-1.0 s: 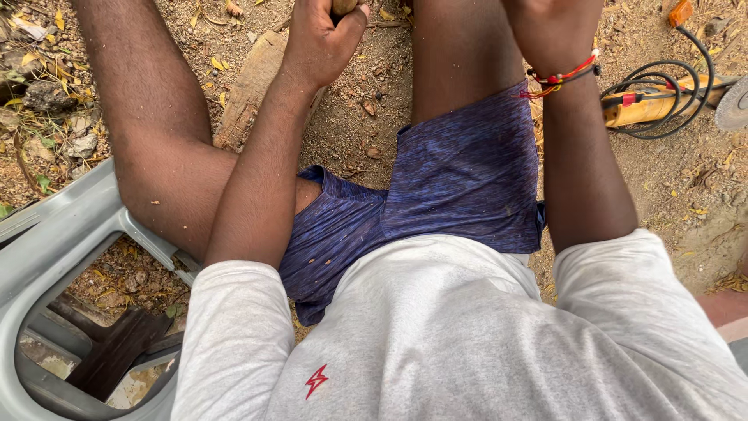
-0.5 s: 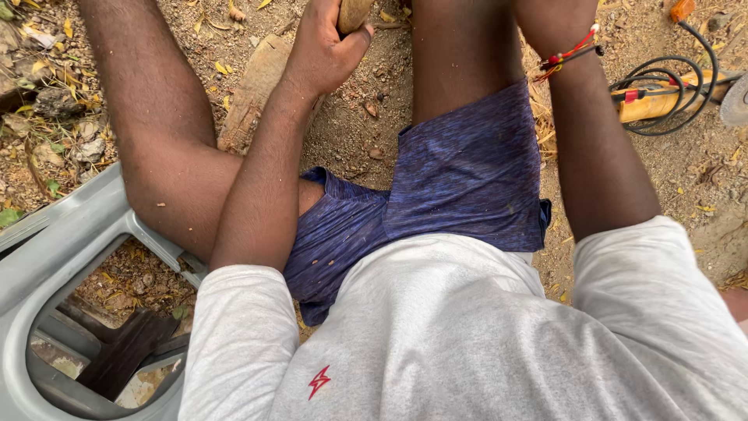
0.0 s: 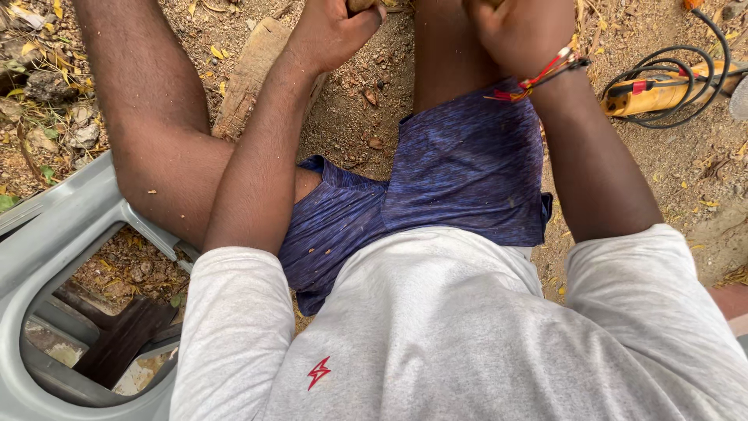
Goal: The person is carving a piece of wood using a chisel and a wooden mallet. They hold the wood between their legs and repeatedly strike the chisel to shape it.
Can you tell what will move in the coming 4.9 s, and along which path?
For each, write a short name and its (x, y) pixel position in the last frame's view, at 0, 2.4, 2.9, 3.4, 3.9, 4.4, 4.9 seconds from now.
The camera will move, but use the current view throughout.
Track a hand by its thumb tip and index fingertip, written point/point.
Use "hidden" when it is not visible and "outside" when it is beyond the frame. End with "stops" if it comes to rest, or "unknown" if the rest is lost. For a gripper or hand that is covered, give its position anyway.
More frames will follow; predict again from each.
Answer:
wooden-handled chisel: (361, 5) (356, 16) (333, 22) (256, 30) (274, 74) (245, 105) (229, 98)
wooden mallet: (491, 3) outside (480, 6) (520, 28) outside outside (267, 107)
left hand: (379, 12)/(346, 25) (378, 16)/(346, 41) (363, 29)/(344, 32) (297, 6)/(264, 56) (317, 75)/(299, 68) (274, 77)/(264, 111) (320, 73)/(299, 67)
right hand: outside/(511, 13) outside (459, 30)/outside outside outside/(488, 2) (461, 16)/outside (349, 67)/(367, 49)

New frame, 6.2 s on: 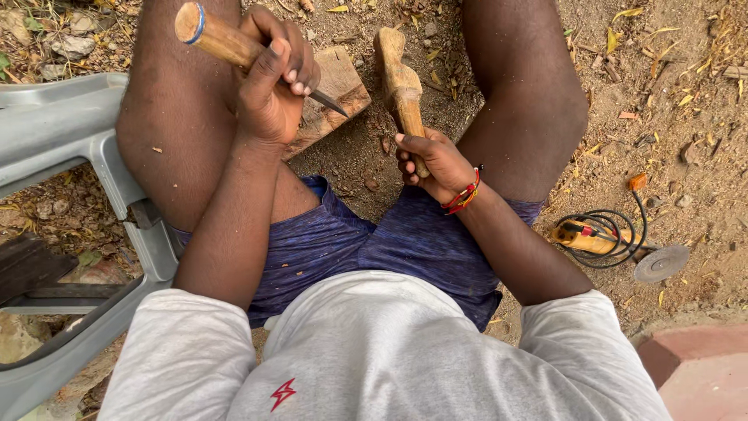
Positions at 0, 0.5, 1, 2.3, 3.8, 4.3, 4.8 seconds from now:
wooden-handled chisel: (259, 58) (287, 79) (320, 81) (409, 42) (398, 63) (396, 55) (399, 51)
wooden mallet: (403, 89) (403, 90) (404, 91) (403, 109) (540, 106) (577, 114) (502, 93)
left hand: (283, 44)/(277, 55) (327, 72)/(319, 74) (366, 84)/(350, 84) (431, 74)/(428, 27) (414, 85)/(419, 54) (414, 81)/(417, 61) (412, 74)/(397, 64)
right hand: (398, 137)/(406, 138) (396, 140)/(402, 141) (396, 139)/(402, 140) (386, 139)/(391, 133) (496, 118)/(532, 121) (526, 117)/(560, 110) (466, 133)/(477, 124)

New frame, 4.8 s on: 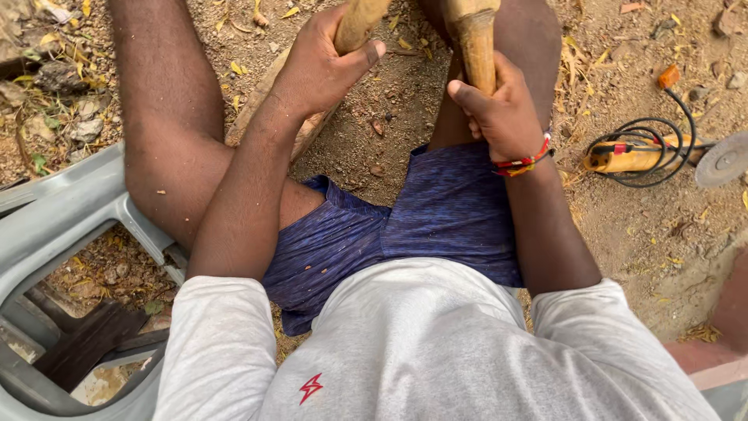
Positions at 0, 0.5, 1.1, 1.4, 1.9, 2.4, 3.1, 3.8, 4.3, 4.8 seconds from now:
wooden-handled chisel: (355, 26) (292, 28) (300, 18) (291, 23) (287, 12) (275, 2) outside (233, 20) (253, 38) (251, 28)
wooden mallet: (475, 26) (376, 66) (371, 66) (358, 78) (362, 76) (333, 78) (340, 56) (335, 65) stops
left hand: (376, 44)/(359, 39) (316, 31)/(305, 21) (317, 14)/outside (307, 22)/(298, 16) (308, 13)/(302, 9) (333, 17)/(327, 16) outside outside/(233, 8) (254, 5)/(276, 17) (278, 11)/(274, 29)
right hand: (449, 83)/(461, 68) (372, 132)/(378, 126) (366, 139)/(377, 116) (351, 141)/(367, 136) (340, 133)/(357, 146) (291, 117)/(312, 108) (340, 128)/(350, 108) (342, 141)/(348, 115) stops

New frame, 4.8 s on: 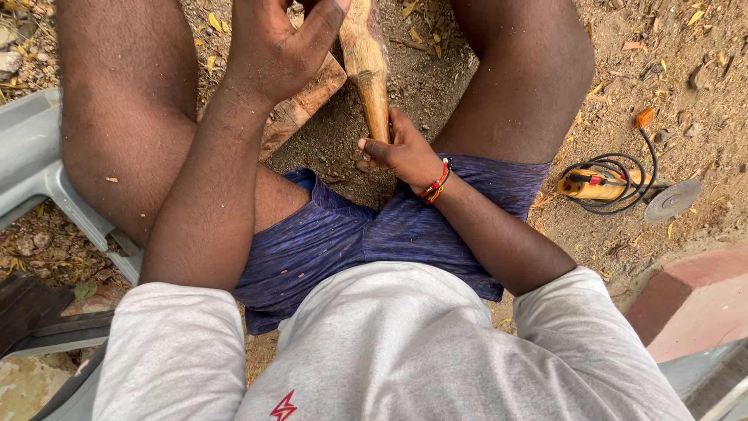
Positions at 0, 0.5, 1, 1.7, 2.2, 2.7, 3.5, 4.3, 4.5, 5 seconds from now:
wooden-handled chisel: (298, 9) (294, 0) outside outside outside outside outside outside outside outside
wooden mallet: (366, 61) (362, 59) (363, 57) (370, 42) (360, 36) (371, 25) (367, 27) (529, 63) (592, 88) (534, 27)
left hand: outside/(324, 17) outside/(297, 32) outside/(310, 18) outside outside (296, 18)/(296, 20) (336, 20)/(327, 23) (339, 17)/(323, 6) (332, 15)/(323, 8) (328, 6)/(318, 7)
right hand: (359, 143)/(367, 113) (356, 143)/(367, 114) (354, 142)/(366, 116) (349, 125)/(368, 106) (345, 115)/(360, 97) (359, 110)/(371, 85) (356, 118)/(367, 88) (502, 148)/(510, 81) (509, 134)/(546, 81) (507, 83)/(536, 82)

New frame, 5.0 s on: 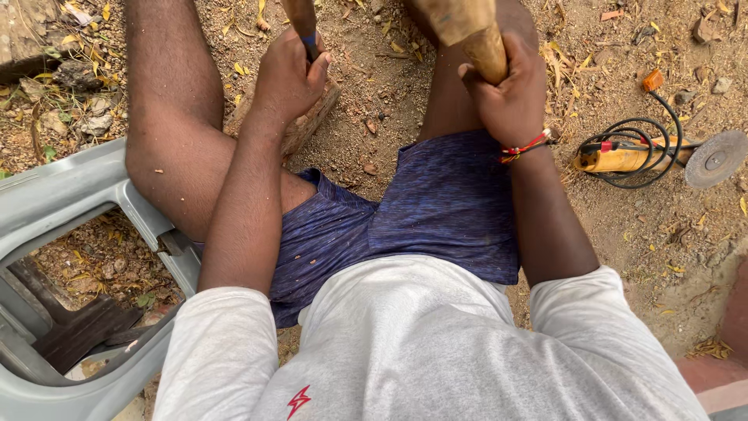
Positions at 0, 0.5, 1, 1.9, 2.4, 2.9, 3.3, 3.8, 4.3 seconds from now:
wooden-handled chisel: (304, 26) (313, 58) (298, 33) (291, 59) (272, 69) (180, 18) (229, 62) (280, 60) (280, 68)
wooden mallet: (467, 21) (567, 46) (353, 82) (455, 49) (365, 54) (329, 80) (422, 53) (409, 59) (416, 64)
left hand: (322, 57)/(315, 60) (322, 76)/(315, 70) (316, 82)/(312, 85) (313, 83)/(304, 81) (292, 76)/(287, 72) (279, 88)/(268, 88) (292, 85)/(283, 69) (297, 93)/(300, 77) (307, 90)/(293, 76)
right hand: (463, 70)/(485, 62) (509, 45)/(521, 59) (436, 69)/(447, 59) (423, 76)/(440, 58) (420, 91)/(443, 84) (402, 107)/(417, 93) (406, 94)/(414, 88) (398, 95)/(403, 85) (401, 93)/(405, 84)

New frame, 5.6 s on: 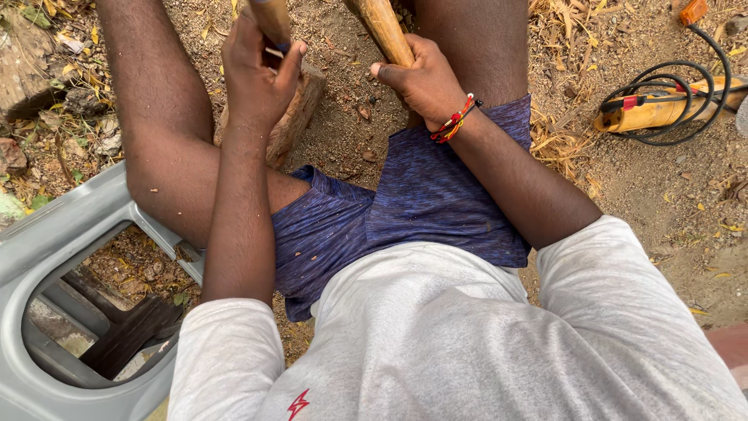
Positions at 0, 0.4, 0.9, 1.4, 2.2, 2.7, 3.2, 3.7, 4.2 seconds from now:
wooden-handled chisel: (275, 29) (251, 56) (234, 50) (245, 65) (246, 67) (265, 68) (281, 74) (251, 58) (204, 68)
wooden mallet: (382, 23) (383, 25) (376, 30) (379, 33) (385, 40) (395, 48) (389, 47) (375, 35) (336, 22)
left hand: (300, 41)/(284, 32) (274, 64)/(269, 61) (272, 47)/(264, 40) (271, 66)/(247, 33) (271, 62)/(248, 40) (283, 65)/(269, 64) (276, 49)/(277, 59) (275, 51)/(269, 59) (194, 45)/(200, 41)

